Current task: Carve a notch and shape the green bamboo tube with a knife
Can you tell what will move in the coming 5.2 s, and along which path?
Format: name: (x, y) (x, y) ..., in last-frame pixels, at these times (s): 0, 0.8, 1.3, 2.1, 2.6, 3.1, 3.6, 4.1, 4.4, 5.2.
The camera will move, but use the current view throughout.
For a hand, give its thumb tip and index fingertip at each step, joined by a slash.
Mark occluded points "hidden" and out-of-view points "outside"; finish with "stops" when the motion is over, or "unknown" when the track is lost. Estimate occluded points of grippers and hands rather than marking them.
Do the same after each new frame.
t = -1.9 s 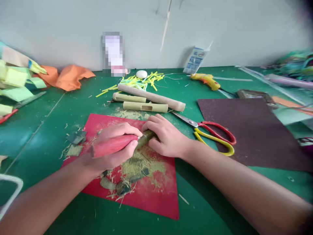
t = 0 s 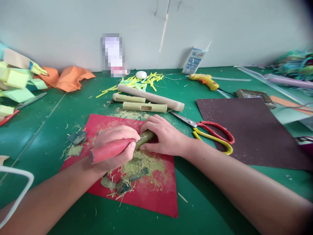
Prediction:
red-handled carving knife: (114, 148) (98, 159) (115, 148) (118, 145) (120, 140) (120, 124) (120, 120) (121, 128) (123, 124) (120, 122)
green bamboo tube: (140, 140) (136, 142) (142, 139) (143, 137) (145, 136) (133, 142) (130, 142) (133, 142) (135, 139) (131, 142)
left hand: (133, 138)/(139, 140) (127, 143)/(137, 143) (136, 140)/(142, 138) (141, 144)/(144, 138) (141, 137)/(146, 136) (143, 128)/(145, 134) (146, 126)/(143, 136) (144, 131)/(140, 141) (145, 130)/(135, 140) (143, 127)/(143, 135)

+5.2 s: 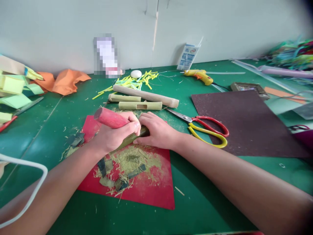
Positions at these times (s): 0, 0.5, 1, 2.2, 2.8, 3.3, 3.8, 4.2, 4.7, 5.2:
red-handled carving knife: (114, 121) (112, 120) (110, 124) (110, 126) (108, 125) (109, 125) (115, 129) (110, 127) (68, 138) (92, 137)
green bamboo tube: (128, 140) (127, 140) (127, 139) (129, 138) (128, 139) (128, 139) (136, 135) (133, 137) (126, 140) (129, 139)
left hand: (138, 125)/(138, 133) (135, 120)/(139, 132) (130, 121)/(131, 128) (132, 123)/(130, 135) (130, 119)/(132, 130) (131, 119)/(133, 129) (134, 124)/(131, 138) (130, 123)/(128, 137) (103, 117)/(106, 138) (117, 128)/(119, 141)

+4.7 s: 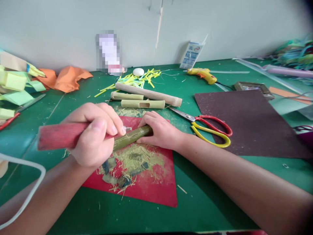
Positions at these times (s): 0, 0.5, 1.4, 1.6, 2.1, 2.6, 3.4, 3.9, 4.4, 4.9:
red-handled carving knife: (76, 135) (97, 134) (118, 169) (118, 155) (135, 177) (138, 177) (125, 183) (124, 187) (109, 188) (92, 134)
green bamboo tube: (129, 138) (131, 137) (136, 135) (141, 133) (135, 133) (132, 132) (132, 133) (131, 133) (133, 129) (134, 130)
left hand: (110, 115)/(112, 136) (122, 126)/(123, 139) (139, 161)/(140, 159) (135, 145)/(141, 150) (149, 162)/(139, 165) (147, 160)/(138, 166) (144, 175)/(136, 172) (147, 183)/(133, 176) (130, 160)/(122, 152) (112, 121)/(113, 125)
right hand: (138, 142)/(142, 131) (141, 139)/(142, 130) (142, 139)/(144, 130) (142, 137)/(142, 131) (141, 136)/(144, 131) (140, 136)/(143, 130) (143, 134)/(143, 128) (139, 137)/(142, 131) (143, 131)/(144, 123) (146, 131)/(145, 123)

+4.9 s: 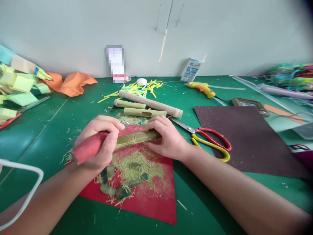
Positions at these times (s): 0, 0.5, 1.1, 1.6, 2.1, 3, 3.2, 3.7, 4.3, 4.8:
red-handled carving knife: (96, 142) (102, 140) (119, 136) (133, 138) (157, 121) (146, 116) (145, 121) (148, 116) (143, 123) (152, 114)
green bamboo tube: (135, 138) (133, 141) (136, 140) (124, 141) (129, 141) (135, 140) (134, 140) (136, 140) (133, 139) (135, 137)
left hand: (116, 131)/(116, 134) (122, 133)/(123, 138) (139, 144)/(132, 134) (127, 145)/(125, 131) unknown
right hand: (147, 141)/(146, 133) (147, 144)/(143, 136) (132, 146)/(135, 137) (126, 143)/(132, 136) (130, 123)/(136, 130) (131, 127)/(138, 132) (129, 128)/(139, 134) (133, 124)/(137, 130) (129, 127)/(137, 133) (135, 123)/(139, 129)

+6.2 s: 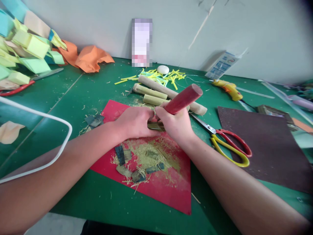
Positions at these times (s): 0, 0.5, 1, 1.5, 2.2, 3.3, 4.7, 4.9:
red-handled carving knife: (179, 103) (178, 106) (180, 103) (188, 104) (179, 103) (178, 103) (189, 105) (190, 106)
right hand: (158, 111)/(160, 117) (158, 115)/(163, 122) (158, 111)/(161, 117) (162, 111)/(165, 119) (158, 111)/(161, 117) (158, 110)/(161, 116) (163, 113)/(167, 121) (163, 113)/(167, 120)

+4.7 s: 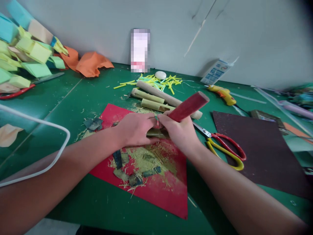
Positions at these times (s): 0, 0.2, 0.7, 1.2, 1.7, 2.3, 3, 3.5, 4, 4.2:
red-handled carving knife: (183, 110) (185, 111) (180, 114) (175, 114) (186, 110) (178, 109) (178, 110) (177, 110) (172, 118) (183, 114)

